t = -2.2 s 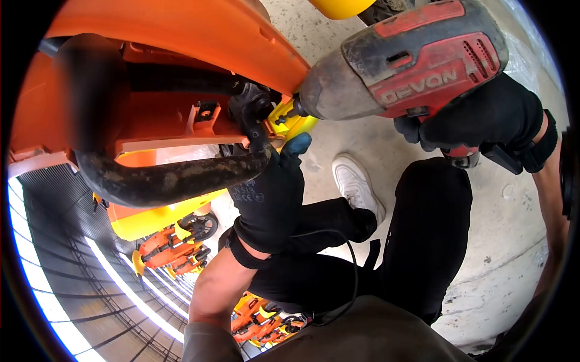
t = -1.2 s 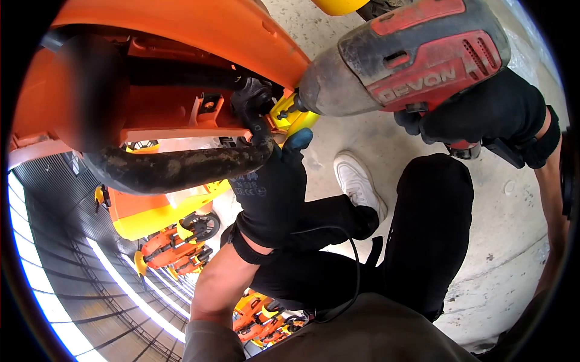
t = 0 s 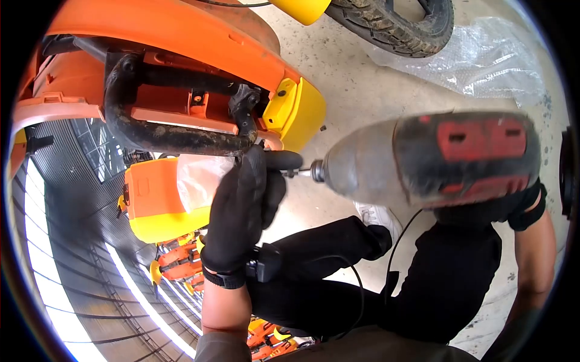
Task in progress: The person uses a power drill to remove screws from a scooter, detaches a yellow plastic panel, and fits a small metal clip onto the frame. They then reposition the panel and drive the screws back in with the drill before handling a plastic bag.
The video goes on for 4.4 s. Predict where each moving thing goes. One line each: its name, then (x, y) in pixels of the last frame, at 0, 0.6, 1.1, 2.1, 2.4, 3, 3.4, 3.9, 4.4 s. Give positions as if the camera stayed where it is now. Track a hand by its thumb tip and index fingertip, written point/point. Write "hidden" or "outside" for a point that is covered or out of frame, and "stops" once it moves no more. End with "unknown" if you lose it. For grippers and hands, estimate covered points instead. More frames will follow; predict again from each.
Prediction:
red and gray power drill: (440, 161) (539, 151) hidden (394, 212) (359, 203) (355, 186) (372, 159) (366, 161) (367, 182)
left hand: (268, 157)/(281, 162) (242, 228)/(280, 211) (182, 260)/(218, 271) (259, 225)/(294, 231) (295, 175)/(315, 194) (292, 167)/(308, 185) (290, 163)/(298, 187) (287, 160)/(299, 180) (257, 129)/(301, 135)
right hand: (460, 165)/(442, 133) (492, 238)/(471, 135) outside (366, 241)/(368, 201) (361, 219)/(357, 182) (356, 206)/(352, 164) (353, 189)/(357, 153) (364, 167)/(358, 150) (362, 202)/(365, 171)

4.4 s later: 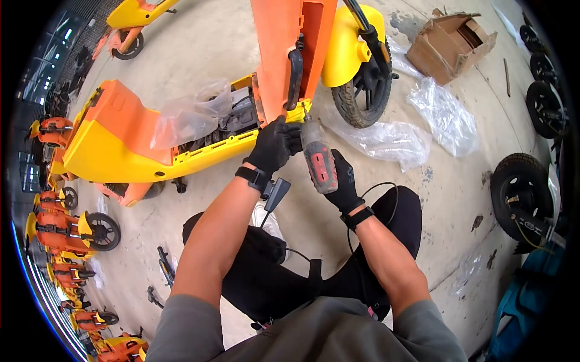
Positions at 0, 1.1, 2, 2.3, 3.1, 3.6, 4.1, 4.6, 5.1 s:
red and gray power drill: (319, 160) (367, 170) (301, 140) (272, 119) (247, 105) (246, 99) (252, 95) (269, 107) (329, 136)
left hand: (286, 109)/(306, 122) (308, 97)/(303, 102) (291, 159)/(294, 156) (277, 151)/(283, 152) (260, 150)/(273, 142) (254, 152)/(268, 141) (260, 150)/(276, 142) (255, 150)/(271, 140) (279, 161)/(293, 160)
right hand: (313, 172)/(320, 155) (351, 182)/(357, 175) (305, 171)/(299, 154) (275, 142)/(276, 136) (241, 124)/(252, 127) (239, 113)/(251, 118) (241, 111)/(255, 112) (254, 133)/(268, 130) (320, 165)/(321, 154)

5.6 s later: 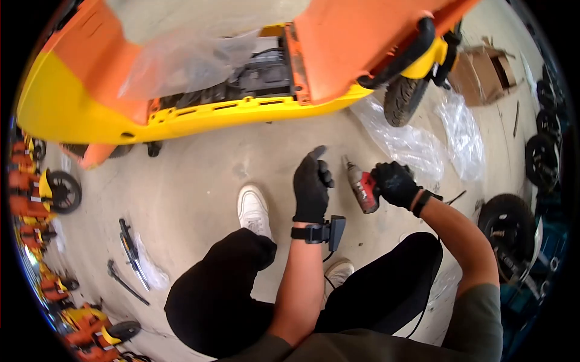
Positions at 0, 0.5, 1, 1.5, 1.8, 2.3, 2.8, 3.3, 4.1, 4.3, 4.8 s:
long yellow plastic panel: (258, 110) (258, 110) (277, 105) (275, 104) (276, 106) (274, 108) (270, 114) (265, 116) (265, 115) (265, 113) (262, 111)
left hand: (308, 151)/(324, 147) (284, 122)/(311, 136) (284, 85)/(289, 95) (286, 87)/(289, 101) (288, 85)/(289, 103) (289, 84)/(293, 105) (283, 93)/(291, 102) (288, 95)/(291, 110) stops
right hand: (379, 184)/(377, 177) (381, 79)/(358, 86) (358, 70)/(348, 82) (355, 70)/(349, 81) (359, 71)/(349, 88) (364, 79)/(355, 88) (363, 93)/(354, 93) (367, 96)/(356, 103) (380, 99)/(359, 99) (363, 101)/(352, 91) (349, 104)/(339, 97)

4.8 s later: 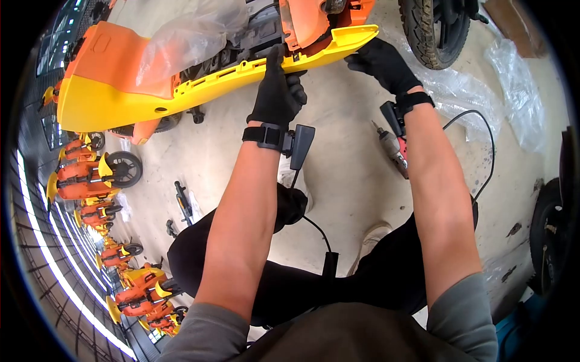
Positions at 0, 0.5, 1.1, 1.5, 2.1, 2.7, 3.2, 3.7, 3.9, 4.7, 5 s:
long yellow plastic panel: (272, 66) (277, 66) (279, 65) (281, 65) (283, 68) (284, 66) (276, 65) (278, 60) (280, 60) (276, 65) (280, 67)
left hand: (279, 44)/(291, 58) (275, 48)/(287, 66) (281, 49)/(291, 65) (274, 46)/(298, 67) (282, 57)/(291, 57) (278, 47)/(298, 63) (275, 45)/(307, 79) (276, 44)/(306, 80) (274, 44)/(306, 81) stops
right hand: (358, 43)/(348, 38) (311, 39)/(293, 38) (291, 39)/(283, 26) (287, 46)/(283, 22) (292, 53)/(291, 39) (308, 37)/(297, 37) (315, 56)/(294, 67) (319, 34)/(292, 38) (306, 49)/(314, 30) (309, 78)/(311, 71) (299, 67)/(301, 66)

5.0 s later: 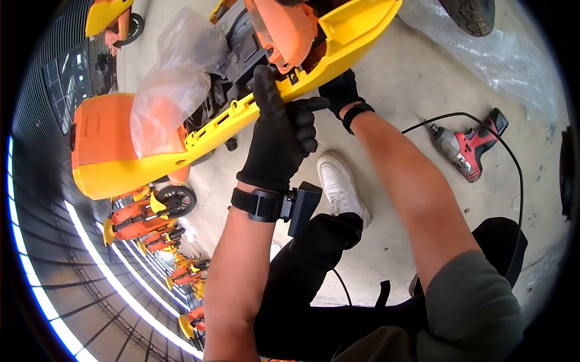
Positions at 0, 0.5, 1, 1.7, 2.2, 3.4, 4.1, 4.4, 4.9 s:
small metal clip: hidden (325, 104) (321, 125) (323, 128) hidden (305, 117) (356, 98) (406, 28) (408, 5)
left hand: (260, 69)/(323, 103) (301, 112)/(311, 126) (311, 135)/(314, 124) (312, 133)/(317, 129) (313, 138)/(317, 130) (293, 127)/(304, 127) (272, 98)/(331, 117) (294, 51)/(373, 92) (310, 46)/(390, 70)
right hand: (317, 68)/(318, 65) (335, 108)/(321, 102) (334, 123)/(326, 127) (333, 124)/(332, 132) (323, 132)/(327, 138) (318, 123)/(313, 110) (367, 97)/(357, 91) (422, 35)/(399, 14) (431, 9)/outside

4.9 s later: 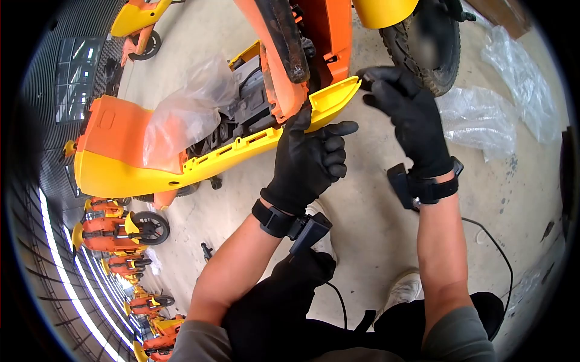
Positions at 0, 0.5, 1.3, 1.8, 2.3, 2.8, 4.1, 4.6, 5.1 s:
small metal clip: (366, 81) (330, 80) (313, 83) (314, 85) (312, 84) hidden hidden hidden (311, 80)
left hand: (302, 106)/(354, 126) (304, 110)/(355, 133) (309, 113)/(354, 130) (311, 112)/(355, 130) (310, 112)/(347, 131) (309, 113)/(339, 129) (309, 107)/(357, 134) (307, 109)/(352, 132) (312, 123)/(340, 144)
right hand: (379, 83)/(369, 72) (347, 77)/(337, 70) (332, 96)/(329, 85) (344, 94)/(329, 81) (342, 94)/(331, 86) (332, 91)/(329, 89) (324, 88)/(322, 87) (325, 79)/(324, 80) (334, 116)/(334, 96)

